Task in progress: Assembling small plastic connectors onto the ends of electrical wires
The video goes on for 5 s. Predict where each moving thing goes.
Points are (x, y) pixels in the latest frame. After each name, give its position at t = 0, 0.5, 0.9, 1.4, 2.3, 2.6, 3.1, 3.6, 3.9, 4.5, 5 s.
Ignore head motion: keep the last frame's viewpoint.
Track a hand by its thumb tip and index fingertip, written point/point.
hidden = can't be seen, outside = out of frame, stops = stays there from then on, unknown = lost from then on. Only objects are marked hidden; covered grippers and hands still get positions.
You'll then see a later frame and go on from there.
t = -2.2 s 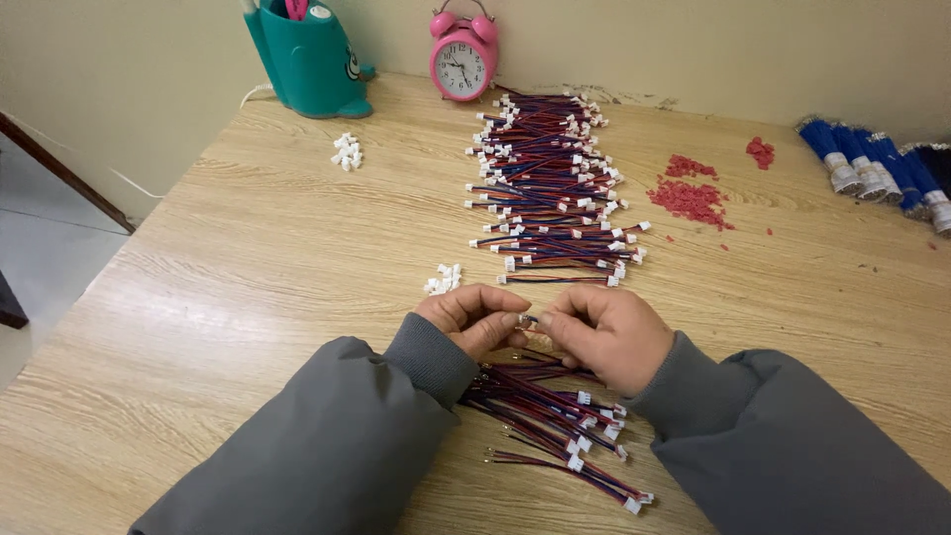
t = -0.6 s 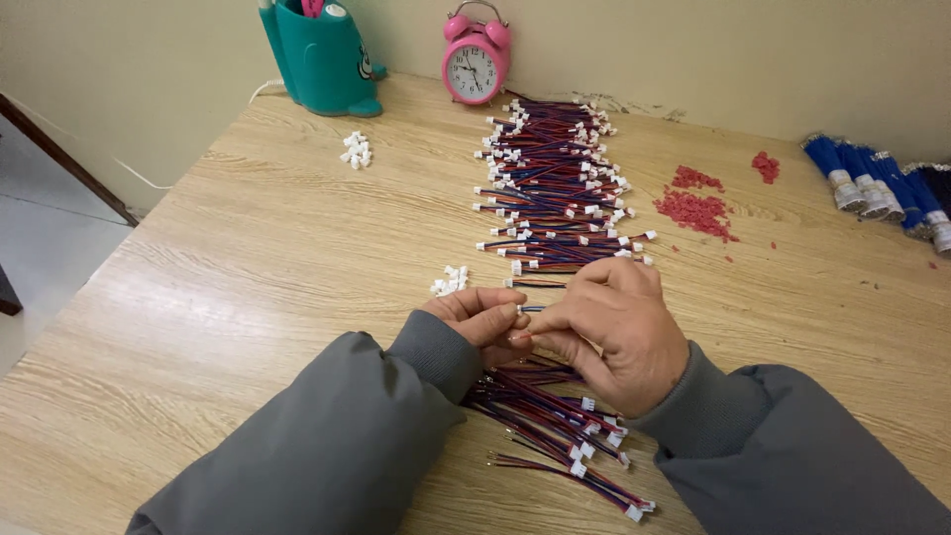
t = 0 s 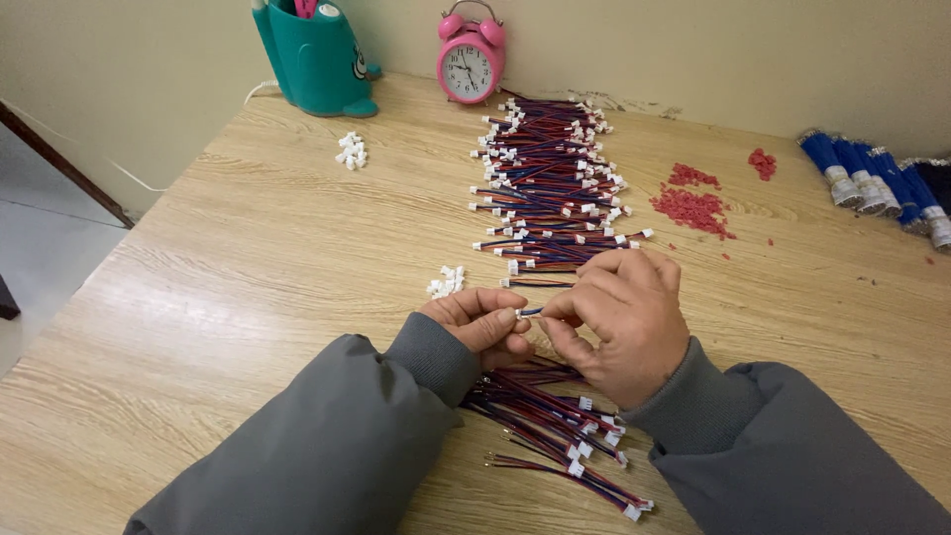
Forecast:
red and blue wire harness with white plugs: (556, 314) (559, 312) (560, 315) (587, 303) (557, 312) stops
red and blue wire harness with white plugs: hidden hidden hidden (562, 364) (572, 362) (570, 361) (571, 331) (592, 319) (571, 316) (545, 313) (540, 315)
left hand: (512, 314)/(518, 306) (513, 313)/(521, 303) (516, 314)/(524, 305) (512, 304)/(516, 281) (526, 319)/(541, 295) (522, 317)/(540, 296) (527, 313)/(539, 264) (558, 314)/(563, 311) (502, 314)/(511, 314) (511, 307)/(516, 299) (512, 309)/(516, 311)
right hand: (545, 316)/(553, 320) (544, 313)/(551, 319) (541, 316)/(549, 323) (577, 304)/(578, 290) (587, 367)/(592, 361) (576, 374)/(583, 359) (625, 337)/(626, 325) (638, 319)/(633, 298) (639, 313)/(637, 303) (555, 314)/(552, 312) (550, 312)/(545, 317)

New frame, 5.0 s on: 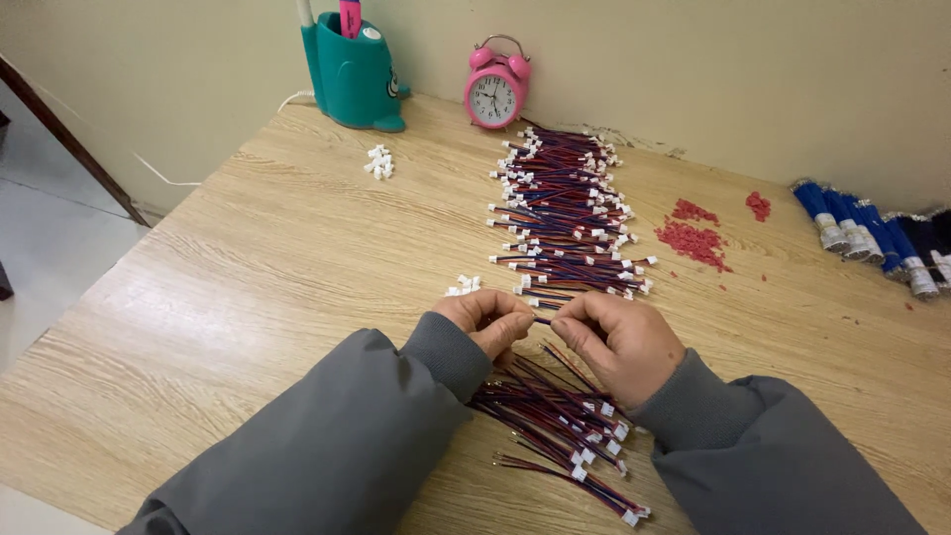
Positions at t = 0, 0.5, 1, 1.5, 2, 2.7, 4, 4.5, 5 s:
red and blue wire harness with white plugs: (553, 324) (551, 325) (556, 334) (553, 337) (551, 338) (557, 334) (559, 342) stops
small white plastic connector: hidden hidden (443, 329) (447, 329) (480, 300) (516, 317) (528, 333) (529, 338) (531, 341)
left hand: (525, 318)/(527, 321) (520, 312)/(527, 307) (418, 304)/(422, 293) (445, 335)/(448, 323) (485, 306)/(482, 295) (511, 320)/(520, 299) (516, 331)/(527, 322) (519, 336)/(529, 328) (520, 341)/(529, 331)
right hand: (562, 321)/(557, 327) (547, 323)/(540, 320) (546, 327)/(549, 329) (542, 332)/(541, 337) (543, 333)/(542, 338) (552, 330)/(551, 336) (555, 339)/(556, 345) (552, 344)/(560, 348) (552, 340)/(551, 346)

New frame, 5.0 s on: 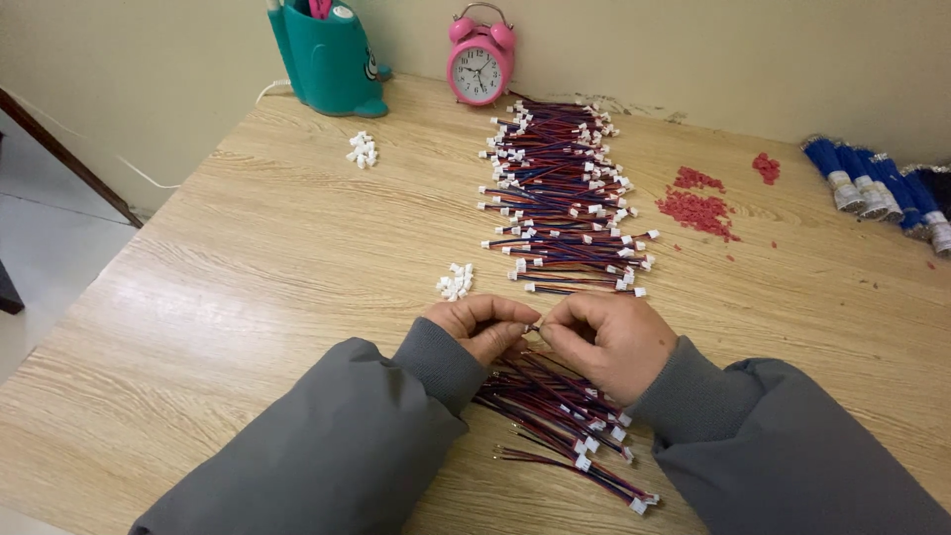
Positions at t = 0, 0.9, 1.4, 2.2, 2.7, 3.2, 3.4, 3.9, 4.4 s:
right hand: (547, 325)/(548, 331) (545, 328)/(545, 334) (549, 326)/(548, 330) (542, 327)/(541, 332) (529, 332)/(530, 333) (541, 327)/(554, 332) stops

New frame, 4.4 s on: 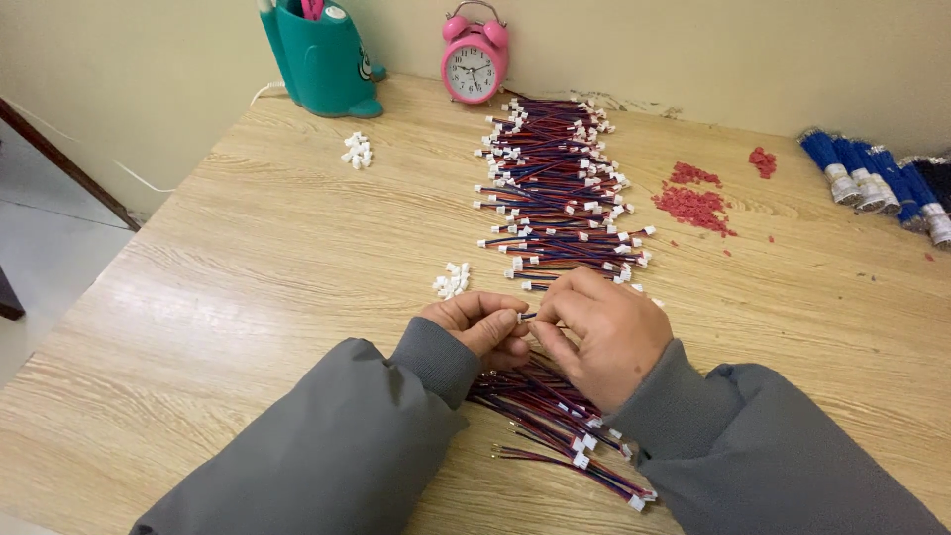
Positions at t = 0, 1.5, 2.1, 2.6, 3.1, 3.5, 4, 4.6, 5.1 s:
red and blue wire harness with white plugs: (553, 320) (551, 318) (567, 289) (563, 278) stops
small white plastic connector: (520, 317) (520, 313) (508, 271) stops
red and blue wire harness with one white plug: hidden hidden hidden (569, 375) (569, 375) (569, 375) (589, 393) (559, 290) (531, 257)
right hand: (539, 323)/(548, 331) (537, 322)/(542, 325) (596, 309)/(584, 290) (612, 390)/(616, 372) (635, 416)/(647, 387) (629, 428)/(647, 393) (607, 422)/(625, 404) (602, 326)/(598, 310) (577, 245)/(567, 229)

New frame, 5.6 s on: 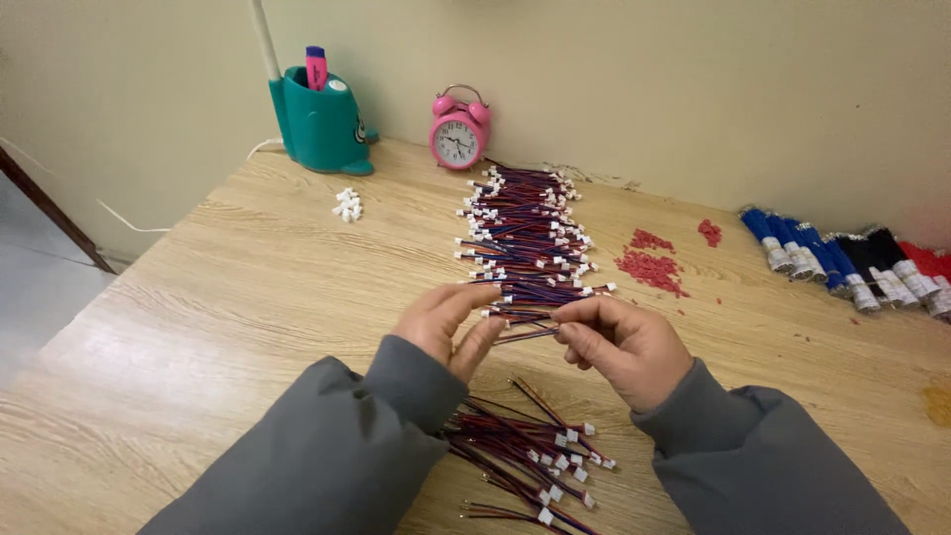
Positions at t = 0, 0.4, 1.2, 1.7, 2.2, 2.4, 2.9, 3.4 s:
red and blue wire harness with one white plug: (535, 333) (531, 350) (525, 355) (541, 329) (527, 353) (533, 346) (527, 340) (526, 348)
left hand: (501, 314)/(505, 290) (520, 354)/(530, 350) (518, 358)/(525, 356) (482, 339)/(489, 339) (507, 350)/(514, 350) (505, 343)/(509, 337) stops
right hand: (567, 333)/(560, 317) (541, 357)/(525, 345) (531, 355)/(533, 354) (597, 315)/(603, 314) (531, 353)/(524, 359) (539, 347)/(535, 354) (538, 336)/(529, 334) (528, 348)/(523, 345)

